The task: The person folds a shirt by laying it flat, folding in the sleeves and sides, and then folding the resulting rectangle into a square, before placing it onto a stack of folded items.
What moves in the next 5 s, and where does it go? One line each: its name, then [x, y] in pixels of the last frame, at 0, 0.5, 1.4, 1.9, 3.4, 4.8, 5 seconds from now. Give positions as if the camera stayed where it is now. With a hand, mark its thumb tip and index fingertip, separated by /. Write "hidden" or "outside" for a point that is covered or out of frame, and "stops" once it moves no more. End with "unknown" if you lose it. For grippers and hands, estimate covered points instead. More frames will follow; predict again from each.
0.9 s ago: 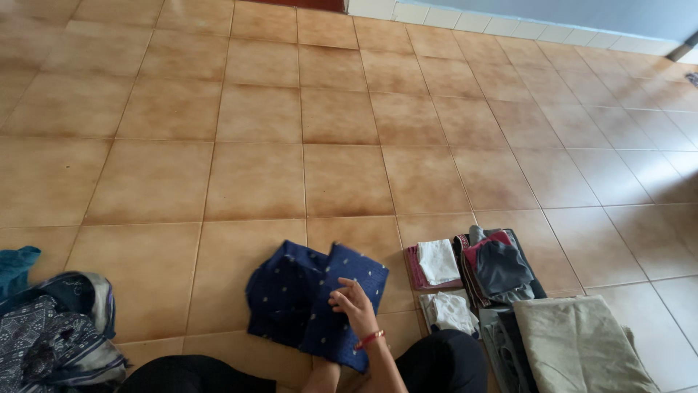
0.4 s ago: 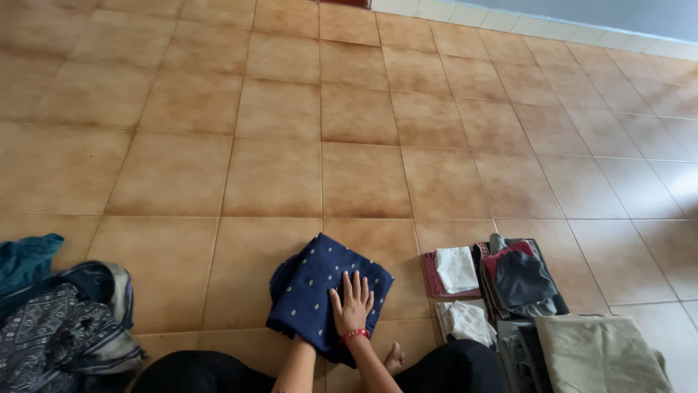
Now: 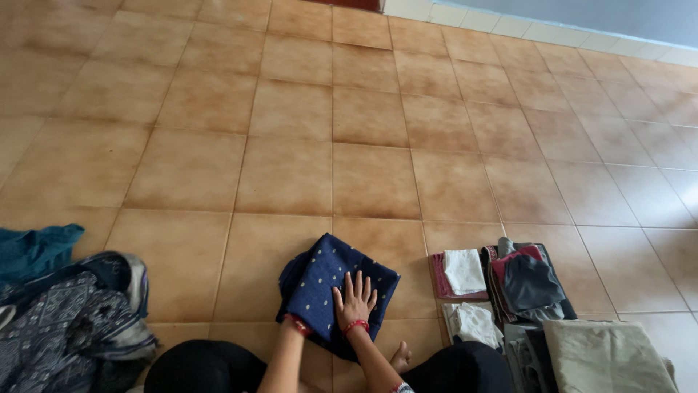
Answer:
navy blue patterned shirt: [338, 295] [336, 288] [299, 297] [327, 312] [327, 307] stops
left hand: [301, 272]/[318, 273] [288, 299]/[277, 298] [230, 301]/[253, 293] [293, 301]/[283, 303] [310, 309]/[308, 299] [326, 299]/[328, 284] [330, 301]/[334, 286]
right hand: [334, 290]/[349, 274] [324, 317]/[337, 289] [313, 283]/[317, 275] [366, 314]/[366, 307] [364, 303]/[353, 288] [330, 306]/[326, 296] [334, 304]/[334, 297]

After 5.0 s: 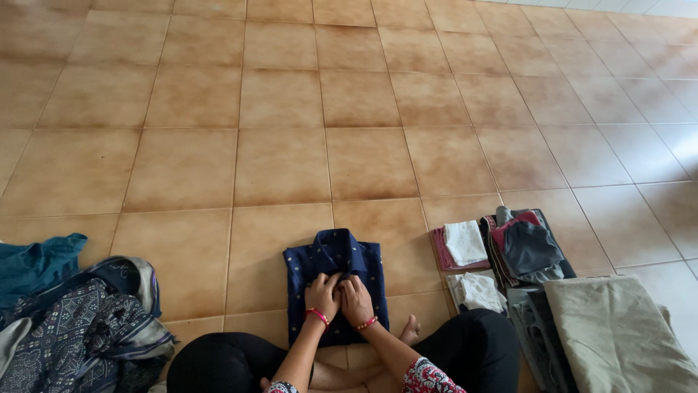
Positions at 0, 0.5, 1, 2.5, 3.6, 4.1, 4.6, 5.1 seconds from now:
navy blue patterned shirt: [335, 290] [335, 291] [334, 291] [338, 293] [341, 307] [486, 303] [680, 346] [653, 339]
left hand: [337, 287]/[339, 273] [335, 288]/[334, 268] [336, 287]/[335, 270] [337, 291]/[335, 270] [308, 292]/[296, 294] [428, 261]/[420, 259] [617, 272]/[605, 261] [559, 279]/[555, 264]
right hand: [341, 289]/[340, 284] [335, 291]/[336, 276] [342, 290]/[337, 276] [343, 257]/[337, 249] [368, 289]/[368, 285] [510, 308]/[508, 298] [691, 381]/[689, 374] [623, 375]/[662, 383]

